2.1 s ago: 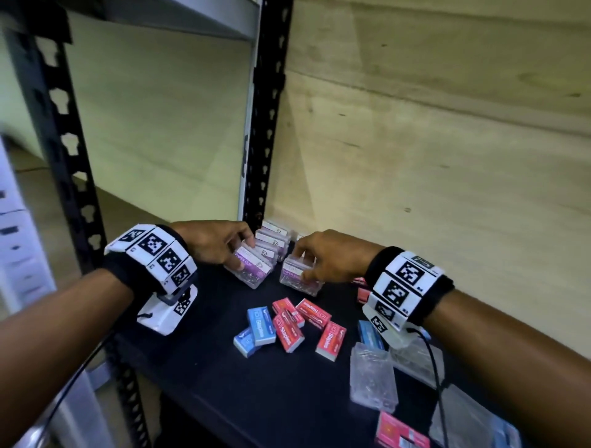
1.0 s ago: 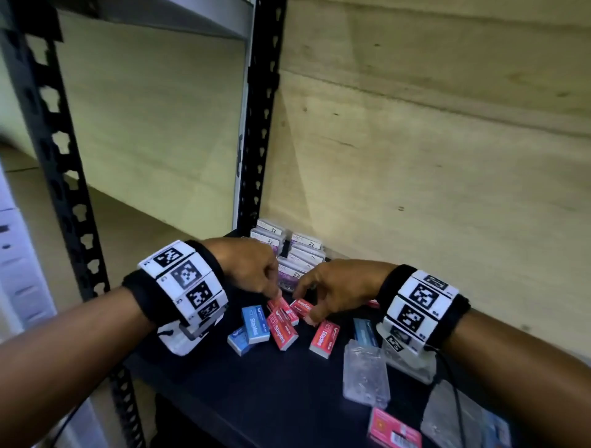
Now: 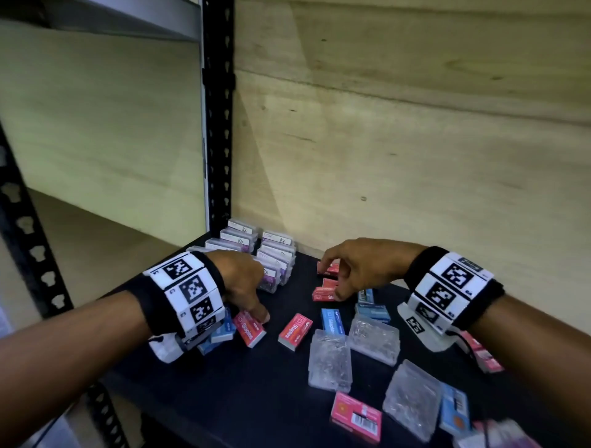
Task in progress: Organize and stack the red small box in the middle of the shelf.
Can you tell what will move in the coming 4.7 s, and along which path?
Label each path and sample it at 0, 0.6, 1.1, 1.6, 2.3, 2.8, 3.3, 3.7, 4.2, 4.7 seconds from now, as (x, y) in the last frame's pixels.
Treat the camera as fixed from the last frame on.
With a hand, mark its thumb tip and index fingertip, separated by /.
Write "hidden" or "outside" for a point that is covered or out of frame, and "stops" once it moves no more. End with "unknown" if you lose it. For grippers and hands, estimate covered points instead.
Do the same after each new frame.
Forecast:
small red staples box: (331, 285) (356, 270) (340, 265) stops
small red staples box: (274, 308) (294, 304) (319, 298) hidden hidden hidden hidden hidden (330, 291) (330, 291)
small blue staples box: (332, 321) (332, 321) (332, 321) (327, 322) (324, 307) (399, 298) (422, 314) (420, 314) (424, 311) (424, 311)
small blue staples box: hidden (373, 279) (373, 279) (366, 275) (387, 287) (467, 297) (503, 323) (504, 326) hidden hidden
left hand: (270, 318)/(238, 301) (309, 299)/(275, 283) (335, 295)/(307, 280) (345, 309)/(314, 291) (334, 313)/(314, 298) (407, 304)/(391, 289) (434, 321)/(423, 305) (437, 309)/(424, 291) (338, 286)/(339, 282) (357, 289)/(355, 278)
right hand: (332, 297)/(317, 272) (362, 277)/(358, 260) (346, 273)/(345, 259) (371, 280)/(362, 269) (399, 298)/(394, 283) (485, 307)/(475, 297) (523, 338)/(517, 323) (514, 332)/(506, 313) (406, 309)/(397, 291) (390, 321)/(383, 306)

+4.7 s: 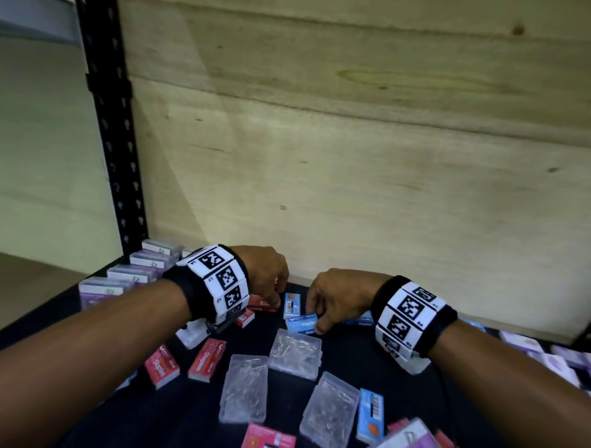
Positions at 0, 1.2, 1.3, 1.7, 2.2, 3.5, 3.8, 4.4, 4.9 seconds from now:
small red staples box: (271, 280) (271, 280) (271, 280) (271, 280) (271, 280) hidden hidden (266, 275) (239, 247)
small red staples box: (391, 338) (391, 338) (391, 338) (398, 338) (395, 340) (296, 283) stops
small red staples box: (457, 360) (457, 360) (457, 360) (456, 359) (452, 349) (326, 289) (323, 289) (324, 289) hidden
small blue staples box: (292, 304) (355, 317) (356, 317) hidden hidden (358, 317) stops
small blue staples box: (302, 323) (427, 311) (429, 312) (433, 314) (433, 314) hidden hidden hidden hidden
left hand: (281, 302)/(282, 290) (365, 321)/(369, 301) (367, 320)/(371, 298) (397, 346)/(407, 331) (388, 349)/(403, 334) (285, 270)/(297, 273) (279, 274)/(292, 276) (263, 278)/(270, 268) (241, 256)/(246, 242)
right hand: (314, 331)/(309, 316) (434, 324)/(439, 316) (439, 324)/(443, 316) (457, 360)/(454, 346) (462, 364)/(457, 347) (328, 287)/(319, 278) (326, 285)/(316, 278) (328, 284)/(320, 277) (278, 304)/(273, 289)

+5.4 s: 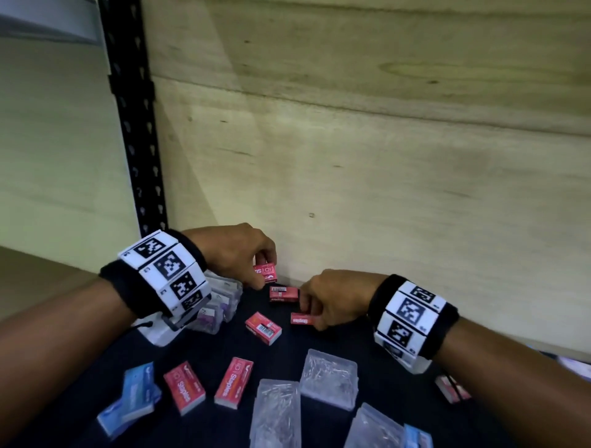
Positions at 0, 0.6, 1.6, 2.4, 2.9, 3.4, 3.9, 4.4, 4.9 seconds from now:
small red staples box: (265, 272) (317, 302) (314, 307) stops
small red staples box: (263, 328) (263, 328) (263, 328) (263, 329) (260, 330) (266, 330) (297, 331) (300, 331) (306, 329)
small red staples box: (303, 319) (351, 323) (359, 317) (351, 317) stops
small red staples box: (284, 294) (284, 294) (284, 294) (284, 294) (280, 292) (297, 267) (355, 327) (351, 333) (370, 334)
left hand: (266, 283)/(277, 262) (318, 299)/(328, 288) (303, 311)/(305, 295) (255, 321)/(269, 310) (251, 325)/(265, 314) (256, 335)/(263, 321) (294, 323)/(295, 319) (290, 331)/(289, 316) (297, 323)/(300, 307)
right hand: (313, 325)/(304, 312) (357, 318)/(357, 319) (363, 313)/(373, 310) (293, 290)/(289, 276) (289, 299)/(290, 285) (298, 273)/(308, 277) (364, 319)/(372, 325) (358, 324)/(368, 328) (361, 327)/(370, 320)

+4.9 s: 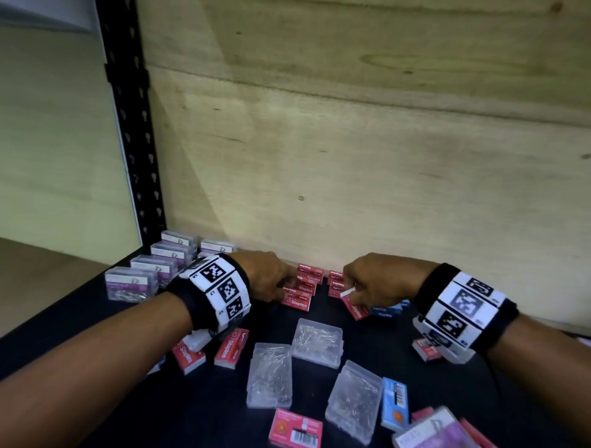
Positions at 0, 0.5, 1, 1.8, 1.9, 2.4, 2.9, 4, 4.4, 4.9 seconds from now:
clear paper clip box with purple label: (270, 375) (270, 375) (270, 375) (273, 373) (271, 373) (253, 323) (228, 294) (114, 305) (114, 304) (110, 303)
clear paper clip box with purple label: (318, 343) (318, 343) (318, 343) (316, 342) (317, 337) (319, 314) (286, 297) (197, 302) (179, 305) (177, 307)
small red staples box: (355, 304) (342, 308) (329, 304) hidden hidden hidden (334, 309) stops
left hand: (288, 296)/(291, 283) (291, 295)/(293, 283) (289, 302)/(289, 277) (277, 414)/(278, 349) (277, 415)/(277, 351) (253, 345)/(271, 299) (225, 307)/(242, 288) (103, 312)/(135, 288) (101, 309)/(128, 286) (146, 334)/(143, 308)
right hand: (347, 298)/(355, 292) (336, 307)/(339, 301) (328, 312)/(333, 301) (316, 364)/(320, 332) (316, 352)/(320, 327) (303, 283)/(322, 315) (284, 290)/(291, 296) (196, 304)/(214, 286) (185, 311)/(204, 293) (184, 309)/(199, 284)

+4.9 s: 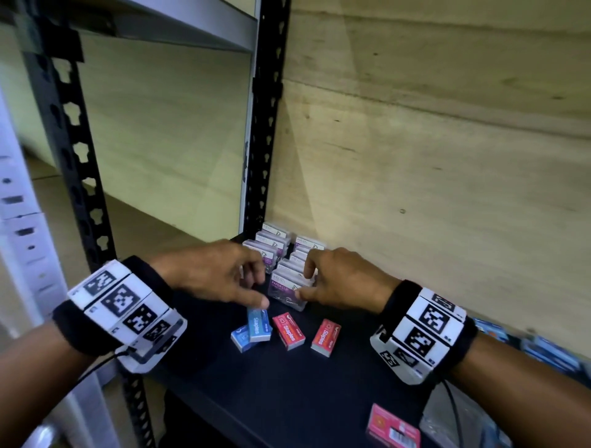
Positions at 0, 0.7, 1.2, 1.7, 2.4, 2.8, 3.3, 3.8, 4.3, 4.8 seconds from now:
small red staples box: (288, 331) (288, 331) (288, 331) (288, 331) (288, 331) (325, 336) (353, 308) (374, 316) (377, 324) (380, 324)
small red staples box: (325, 337) (323, 347) (373, 319) (434, 339) (427, 342) (428, 344) (425, 340) (421, 337) (426, 336) (428, 336)
small blue staples box: (259, 323) (249, 322) (310, 324) (376, 327) (380, 349) stops
small blue staples box: (243, 338) (256, 334) (317, 335) (380, 339) (385, 364) stops
left hand: (272, 306)/(265, 284) (258, 352)/(270, 311) (318, 345)/(330, 316) (375, 349)/(388, 320) (346, 337)/(368, 303) (324, 352)/(351, 322) (361, 337)/(366, 306) (374, 311)/(375, 304) (374, 319)/(375, 311) (383, 323)/(374, 304)
right hand: (292, 293)/(304, 274) (291, 354)/(278, 314) (385, 345)/(365, 302) (457, 355)/(414, 327) (439, 352)/(408, 327) (445, 361)/(441, 344) (443, 348)/(441, 344) (437, 342)/(438, 340) (440, 341)/(442, 339) (440, 347)/(442, 332)

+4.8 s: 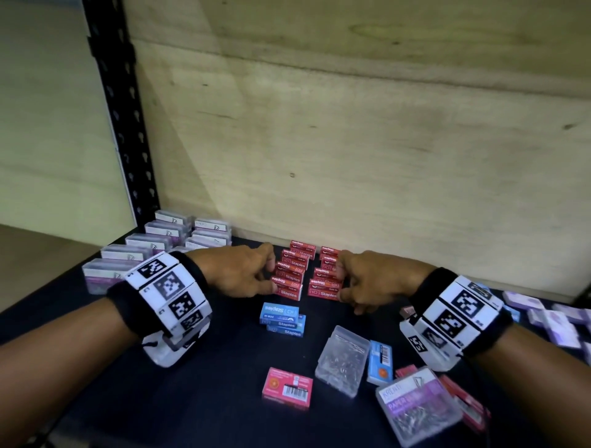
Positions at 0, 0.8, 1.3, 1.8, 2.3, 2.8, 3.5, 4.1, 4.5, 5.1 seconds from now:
small red staples box: (413, 314) (413, 314) (413, 314) (413, 314) (413, 314) (413, 314) (418, 312) (391, 318) (390, 315) (403, 305)
small red staples box: (465, 403) (465, 403) (465, 403) (465, 403) (465, 403) (465, 403) (465, 403) (459, 382) (469, 346) (468, 341)
small blue staples box: (279, 314) (250, 314) (240, 313) (306, 271) (403, 274) (415, 289) (421, 292) (427, 295) stops
small blue staples box: (287, 326) (285, 322) (292, 311) (389, 280) (444, 287) (448, 295) (457, 297) stops
left hand: (281, 288)/(273, 272) (243, 327)/(247, 307) (227, 316)/(252, 304) (304, 263)/(319, 253) (401, 270)/(418, 266) (413, 289)/(428, 277) (419, 326)/(409, 303) (392, 316)/(393, 312) (398, 316)/(391, 311) (410, 302)/(435, 303)
right hand: (335, 297)/(337, 283) (293, 336)/(298, 313) (299, 320)/(295, 302) (397, 283)/(392, 269) (457, 284)/(448, 275) (460, 299)/(459, 288) (474, 383)/(468, 354) (469, 411)/(448, 366) (471, 350)/(468, 355) (466, 332)/(469, 346)

